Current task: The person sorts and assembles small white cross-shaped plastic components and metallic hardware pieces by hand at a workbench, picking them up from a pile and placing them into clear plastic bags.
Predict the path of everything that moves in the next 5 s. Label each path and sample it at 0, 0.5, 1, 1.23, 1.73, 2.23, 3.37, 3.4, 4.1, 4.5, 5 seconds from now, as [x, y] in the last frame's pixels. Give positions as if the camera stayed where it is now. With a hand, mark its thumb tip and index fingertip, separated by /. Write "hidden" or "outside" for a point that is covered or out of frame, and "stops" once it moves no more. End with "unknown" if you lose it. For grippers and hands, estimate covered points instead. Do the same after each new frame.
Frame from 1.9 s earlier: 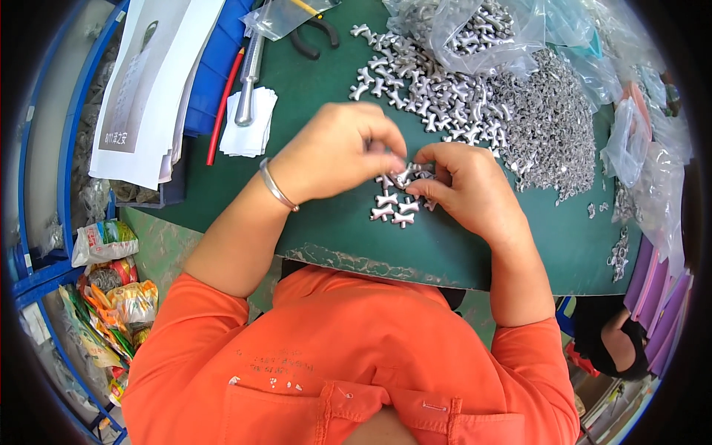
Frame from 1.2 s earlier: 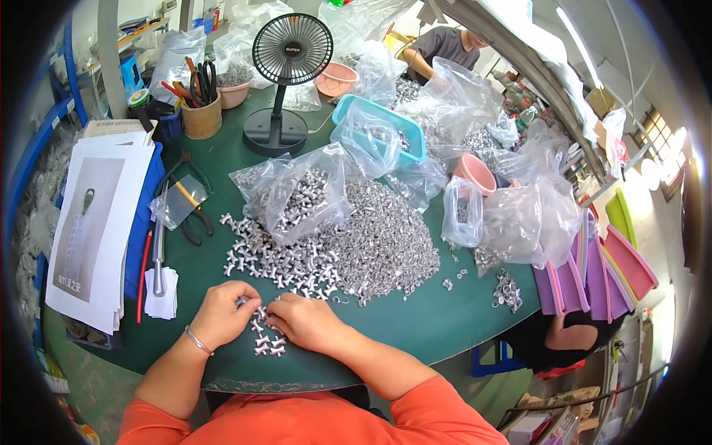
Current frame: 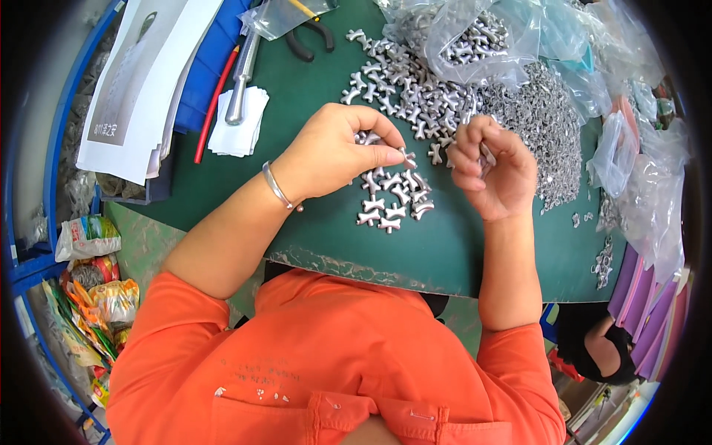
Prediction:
handful of silver bone-shaped pieces: [367, 139] [356, 154] [360, 151] [362, 150] [366, 147] [355, 161] [368, 159] [368, 156] [343, 152] [347, 145] [449, 161]
handful of silver bone-shaped pieces: [485, 159] [462, 169] [485, 158] [480, 159] [469, 161] [470, 168] [465, 167] [467, 165] [450, 173] [470, 171] hidden
left hand: [398, 156]/[395, 148] [383, 124]/[390, 130] [387, 180]/[393, 164] [384, 186]/[389, 169] [401, 161]/[399, 148] [381, 121]/[387, 136] [400, 180]/[398, 171] [400, 178]/[400, 168] [378, 111]/[384, 112] [375, 104]/[381, 109] [461, 155]/[470, 148]
right hand: [481, 124]/[470, 127] [421, 166]/[423, 159] [478, 134]/[463, 127] [420, 176]/[414, 161] [435, 161]/[430, 148] [470, 131]/[461, 143] [435, 180]/[431, 161] [437, 180]/[434, 162] [426, 187]/[423, 181] [462, 134]/[445, 138] [454, 125]/[434, 114]

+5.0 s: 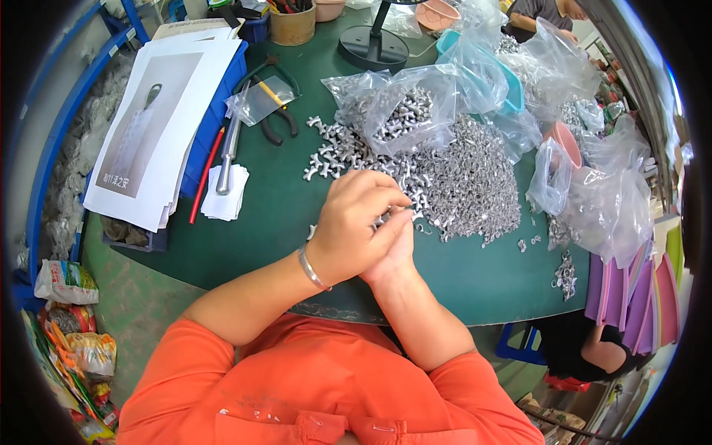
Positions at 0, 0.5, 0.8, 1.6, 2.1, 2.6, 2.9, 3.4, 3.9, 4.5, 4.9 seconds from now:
small bunch of silver bone-shaped pieces: hidden hidden hidden [314, 241] [320, 242] [308, 226] [314, 236] [320, 237] [306, 239] [290, 241] [290, 241]
left hand: [392, 210]/[397, 203] [308, 197]/[304, 192] [311, 221]/[315, 209] [315, 248]/[317, 229] [318, 247]/[313, 211] [307, 232]/[309, 221] [312, 235]/[314, 226] [317, 241]/[309, 212] [299, 241]/[302, 228] [302, 257]/[298, 234] [300, 250]/[296, 234]
right hand: [391, 188]/[374, 182] [451, 78]/[451, 72] [461, 99]/[459, 89] [361, 236]/[357, 228] [364, 244]/[365, 236] [339, 243]/[333, 229] [346, 244]/[345, 232] [333, 240]/[332, 235] [342, 239]/[334, 234] [326, 249]/[321, 243] [340, 255]/[330, 239]

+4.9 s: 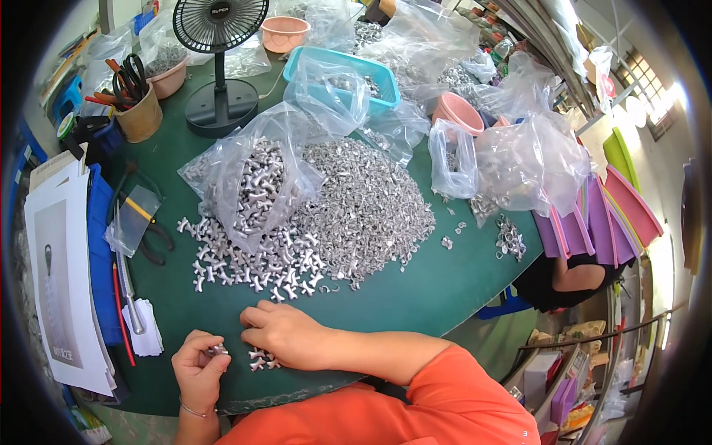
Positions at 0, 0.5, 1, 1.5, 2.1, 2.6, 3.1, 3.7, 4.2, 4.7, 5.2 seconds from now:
clear plastic bag of metal pieces: [258, 180] [258, 180] [258, 180] [258, 180] [258, 180] [258, 180] [258, 180] [258, 180] [258, 180] [258, 180] [253, 161]
small bunch of silver bone-shaped pieces: [215, 350] [189, 341] [187, 340] [188, 346] [204, 346] [217, 345] [183, 339] [269, 356] [297, 173] hidden hidden
left hand: [227, 353]/[215, 342] [197, 337]/[199, 331] [195, 338]/[195, 330] [199, 342]/[198, 338] [257, 351]/[252, 342] [243, 347]/[239, 336] [163, 331]/[163, 323] [215, 328]/[216, 320] [236, 332]/[233, 327] [199, 227]/[194, 218] [231, 267]/[226, 264]
right hand: [264, 342]/[247, 333] [274, 319]/[256, 316] [271, 333]/[266, 329] [308, 337]/[301, 328] [293, 341]/[285, 336] [308, 323]/[307, 318] [291, 347]/[285, 344] [255, 331]/[248, 346] [308, 127]/[292, 150] [292, 167]/[320, 148] [280, 113]/[274, 109]

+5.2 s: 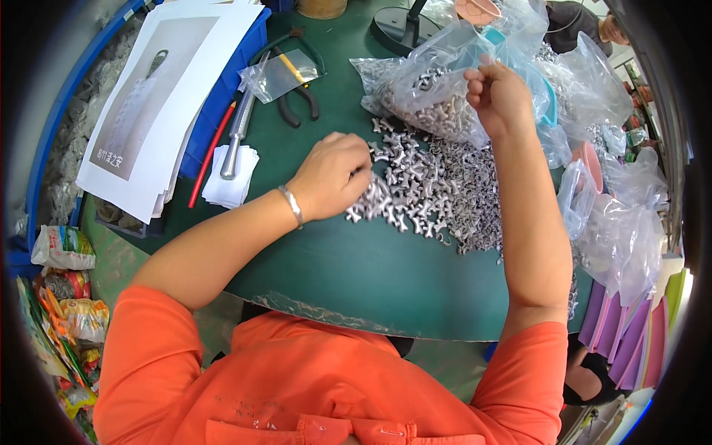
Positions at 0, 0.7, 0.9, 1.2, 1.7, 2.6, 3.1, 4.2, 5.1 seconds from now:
pile of silver bone-shaped pieces: [398, 184] [377, 196] [365, 195] [366, 225] [366, 219] [367, 228] [356, 228] [336, 234] [336, 234]
left hand: [365, 168]/[360, 163] [400, 136]/[399, 135] [397, 138]/[392, 151] [381, 176]/[369, 194] [398, 176]/[415, 160] [376, 195]/[395, 188] [367, 214]/[380, 164] [321, 282]/[343, 188] [315, 283]/[343, 190]
right hand: [481, 68]/[475, 62] [398, 180]/[414, 156] [367, 209]/[381, 172] [403, 233]/[396, 212] [456, 190]/[452, 183] [464, 188]/[455, 173] [394, 232]/[407, 190] [369, 246]/[401, 202] [442, 221]/[437, 206]

